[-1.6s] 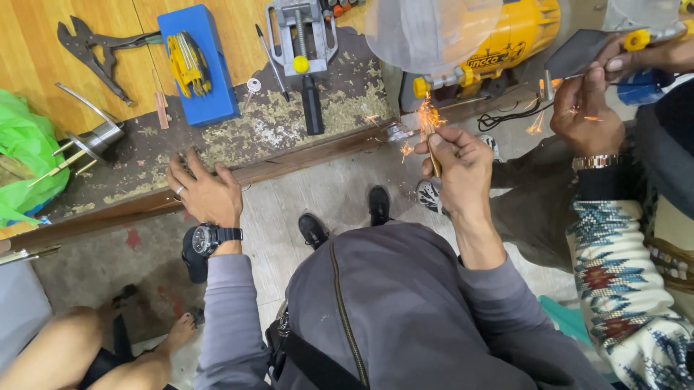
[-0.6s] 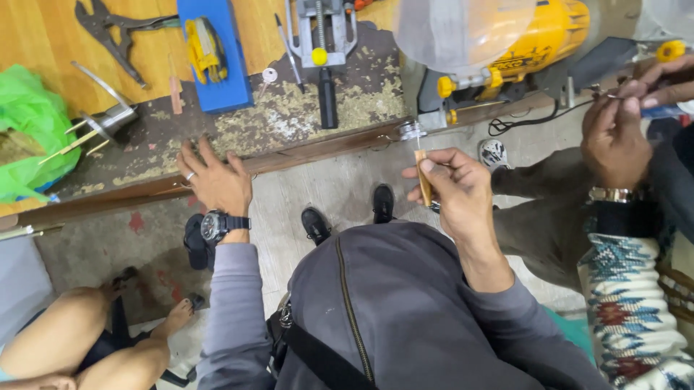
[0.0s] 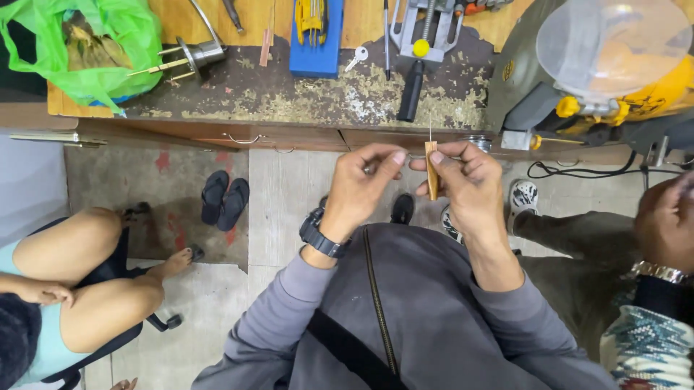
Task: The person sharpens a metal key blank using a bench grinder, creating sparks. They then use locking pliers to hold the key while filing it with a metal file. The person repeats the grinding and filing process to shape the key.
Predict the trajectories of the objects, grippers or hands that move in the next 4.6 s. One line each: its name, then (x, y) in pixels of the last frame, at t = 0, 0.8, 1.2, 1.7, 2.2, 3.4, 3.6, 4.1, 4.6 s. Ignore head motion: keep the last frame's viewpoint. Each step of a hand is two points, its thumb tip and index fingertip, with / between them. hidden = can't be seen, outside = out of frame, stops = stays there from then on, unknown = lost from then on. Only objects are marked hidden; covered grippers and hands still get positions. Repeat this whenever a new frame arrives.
wooden-handled metal pick: (432, 165) (426, 167) (386, 162) (365, 164) (352, 162) outside outside (187, 109) (213, 123)
locking pliers: (232, 14) (232, 14) (232, 14) hidden hidden outside (132, 150) (261, 213) (286, 220)
left hand: (404, 156)/(407, 151) (418, 161)/(417, 152) (383, 160)/(380, 153) (360, 163)/(358, 157) (346, 160)/(346, 155) outside outside (96, 17)/(123, 65) (121, 33)/(154, 79)
right hand: (434, 153)/(433, 149) (430, 157)/(428, 151) (391, 152)/(387, 150) (369, 152)/(366, 153) (356, 151)/(353, 151) outside (167, 148)/(136, 173) (276, 251)/(239, 236) (296, 259)/(262, 240)

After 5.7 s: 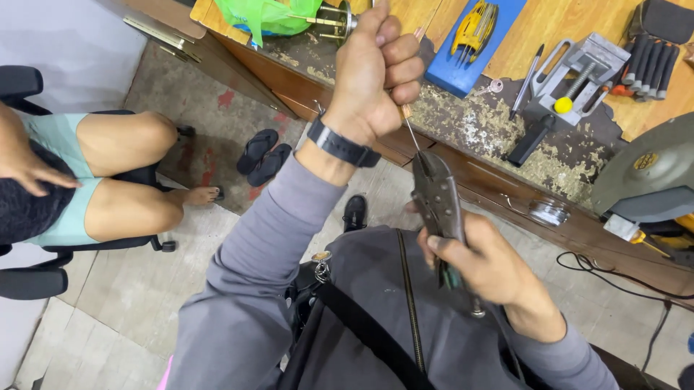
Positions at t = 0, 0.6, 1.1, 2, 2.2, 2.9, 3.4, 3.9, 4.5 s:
wooden-handled metal pick: (404, 108) (414, 96) (402, 107) (384, 74) (401, 83) (411, 89) (404, 102) (397, 98) (405, 96)
locking pliers: (441, 211) (424, 199) (417, 206) (435, 236) (428, 223) (440, 206) (438, 186) (429, 189) (415, 189)
left hand: (384, 2)/(380, 43) (400, 7)/(393, 40) (383, 17)/(379, 52) (379, 11)/(372, 18) outside/(373, 31) outside/(379, 33) (393, 27)/(389, 41) (396, 33)/(398, 29) (390, 32)/(394, 22)
right hand: (429, 239)/(406, 222) (420, 215)/(394, 207) (409, 246)/(414, 239) (436, 262)/(399, 248) (421, 255)/(386, 231) (426, 237)/(398, 208) (427, 217)/(431, 211) (415, 212)/(394, 193) (397, 207)/(389, 207)

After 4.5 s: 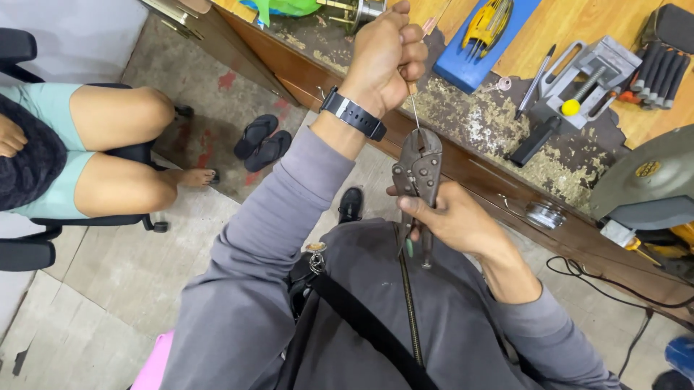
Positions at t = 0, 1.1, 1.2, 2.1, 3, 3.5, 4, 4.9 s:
wooden-handled metal pick: (412, 87) (404, 45) (404, 45) (388, 46) (403, 24) (455, 84) (454, 226) (605, 243)
locking pliers: (418, 182) (422, 117) (430, 123) (456, 29) outside stops
left hand: (404, 18)/(408, 8) (407, 154)/(411, 151) (405, 156)/(411, 157) (384, 34)/(384, 33) (400, 11)/outside (457, 74)/(439, 57) (469, 215)/(473, 191) (423, 83)/(414, 83)
right hand: (398, 200)/(389, 199) (423, 129)/(423, 134) (428, 137)/(428, 141) (461, 36)/(461, 35) (413, 0)/outside (453, 68)/(442, 52) (471, 233)/(464, 209) (626, 245)/(615, 239)

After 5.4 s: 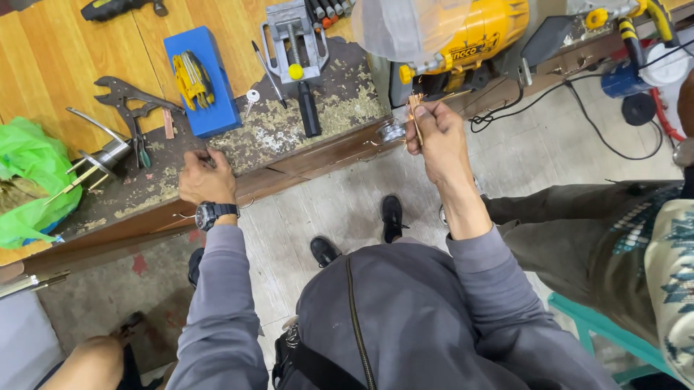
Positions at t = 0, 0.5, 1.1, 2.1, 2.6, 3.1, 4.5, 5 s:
wooden-handled metal pick: (416, 115) (416, 119) (414, 116) (418, 127) (422, 133) (406, 136) (409, 128) (411, 133)
right hand: (421, 108)/(412, 111) (420, 109)/(411, 112) (420, 107)/(411, 112) (423, 121)/(413, 126) (425, 128)/(418, 133) (407, 129)/(401, 130) (410, 117)/(405, 121) (412, 122)/(408, 126)

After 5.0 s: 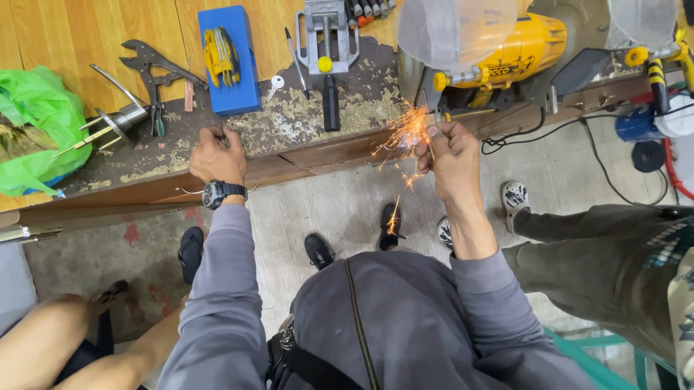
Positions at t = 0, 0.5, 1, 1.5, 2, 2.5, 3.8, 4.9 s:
wooden-handled metal pick: (430, 139) (431, 142) (433, 147) (434, 147) (461, 142) (441, 123) (442, 127) (443, 136)
right hand: (434, 128)/(428, 131) (436, 135)/(429, 138) (438, 140)/(432, 141) (438, 143)/(431, 143) (467, 135)/(458, 136) (444, 116)/(434, 118) (445, 115)/(437, 120) (447, 125)/(439, 131)

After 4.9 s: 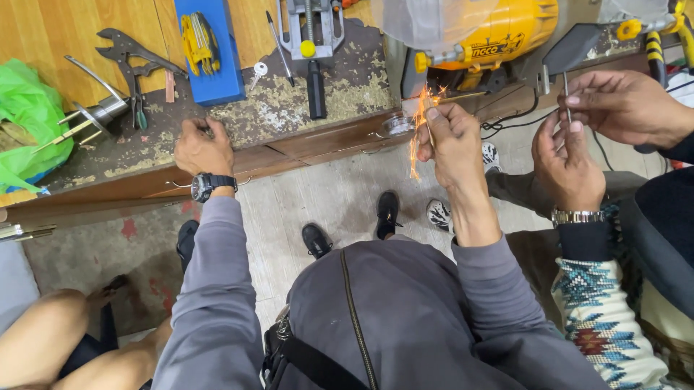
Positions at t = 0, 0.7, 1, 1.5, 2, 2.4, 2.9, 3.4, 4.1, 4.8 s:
wooden-handled metal pick: (429, 121) (419, 137) (415, 111) (416, 109) (417, 111) (419, 116) (422, 120) (422, 125) stops
right hand: (433, 110)/(426, 116) (422, 130)/(414, 135) (420, 106)/(412, 110) (418, 101)/(412, 106) (421, 105)/(414, 109) (422, 108)/(416, 114) (425, 113)/(420, 120) (426, 121)/(420, 125) stops

